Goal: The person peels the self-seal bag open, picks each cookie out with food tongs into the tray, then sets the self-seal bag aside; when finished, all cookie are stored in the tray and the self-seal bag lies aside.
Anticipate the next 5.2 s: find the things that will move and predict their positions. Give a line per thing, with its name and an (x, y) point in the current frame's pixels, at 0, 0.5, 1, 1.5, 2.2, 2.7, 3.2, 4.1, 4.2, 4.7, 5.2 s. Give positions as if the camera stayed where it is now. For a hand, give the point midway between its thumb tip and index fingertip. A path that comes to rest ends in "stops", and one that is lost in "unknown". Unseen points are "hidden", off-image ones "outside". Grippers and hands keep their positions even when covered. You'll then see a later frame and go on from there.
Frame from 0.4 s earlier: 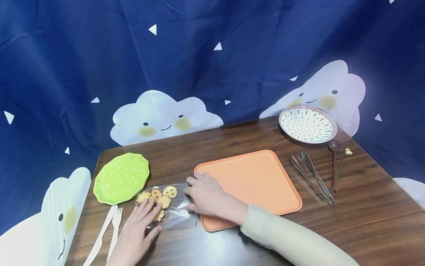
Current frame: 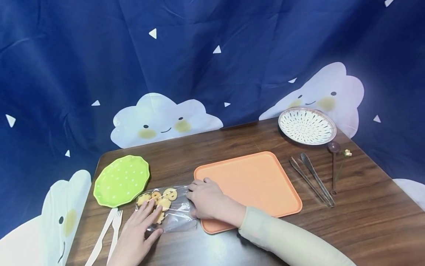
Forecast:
metal food tongs: (313, 180) (313, 180) (313, 180) (313, 180) (313, 180) (313, 180) (313, 180) (311, 175) (308, 169) (233, 181) (201, 189)
left hand: (168, 218) (165, 210) (162, 207) (157, 209) (154, 207) stops
right hand: (194, 206) (194, 204) (192, 198) (192, 197) (193, 197) (209, 175) (291, 163) (314, 177) (310, 172) (240, 180) (207, 191)

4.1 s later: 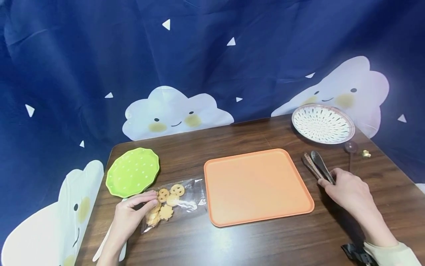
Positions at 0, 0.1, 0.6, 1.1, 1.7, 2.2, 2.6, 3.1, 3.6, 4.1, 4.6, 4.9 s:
metal food tongs: (325, 176) (322, 170) (242, 179) (210, 185) (196, 188) (193, 190) (196, 188) (226, 172) (235, 171) (236, 165) (213, 182) (203, 186)
round swirl cookie: (173, 200) (173, 200) (173, 200) (173, 200) (173, 200) (173, 199) (175, 193) (206, 177) (218, 179) stops
right hand: (328, 178) (324, 173) (250, 178) (215, 187) (205, 192) (206, 191) (208, 186) (237, 170) (249, 169) (246, 165) (225, 182) (215, 186)

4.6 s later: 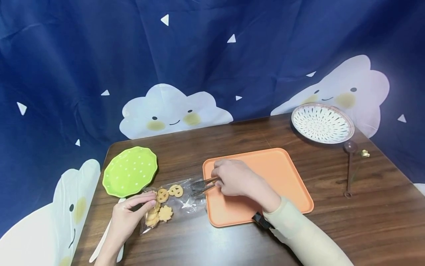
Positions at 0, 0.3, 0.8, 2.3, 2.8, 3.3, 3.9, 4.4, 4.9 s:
metal food tongs: (212, 183) (203, 186) (197, 188) (196, 183) (193, 183) (190, 185) (215, 174) (240, 180) (244, 184)
pretzel-shaped cookie: (176, 191) (176, 191) (176, 191) (179, 188) (175, 190) (171, 188) (190, 181) (215, 190) (219, 195)
right hand: (225, 182) (214, 186) (206, 189) (210, 180) (206, 180) (205, 182) (230, 172) (252, 175) (254, 180)

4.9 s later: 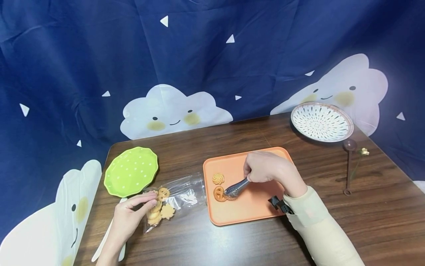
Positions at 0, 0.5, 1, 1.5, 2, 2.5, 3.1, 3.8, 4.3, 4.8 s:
metal food tongs: (244, 183) (244, 184) (222, 177) (198, 192) (189, 200) (193, 197) (228, 170) (250, 161) (253, 167) (217, 186)
flower-shaped cookie: (168, 212) (168, 212) (168, 212) (168, 212) (169, 212) (174, 210) (210, 181) (230, 168) (231, 176) (231, 176)
right hand: (254, 179) (257, 179) (232, 176) (206, 193) (199, 201) (203, 195) (238, 168) (259, 159) (262, 165) (225, 184)

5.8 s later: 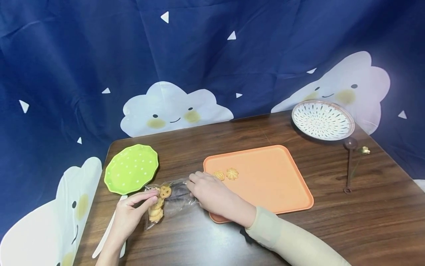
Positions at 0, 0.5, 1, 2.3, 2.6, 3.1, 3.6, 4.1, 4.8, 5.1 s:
metal food tongs: (187, 190) (188, 184) (204, 182) (262, 186) (264, 188) (239, 181) (216, 179) (210, 180) (182, 192) (179, 193)
pretzel-shaped cookie: (165, 191) (172, 189) (185, 186) (240, 191) stops
right hand: (197, 189) (204, 188) (217, 180) (269, 182) (273, 185) (245, 179) (224, 176) (221, 175) (192, 190) (192, 188)

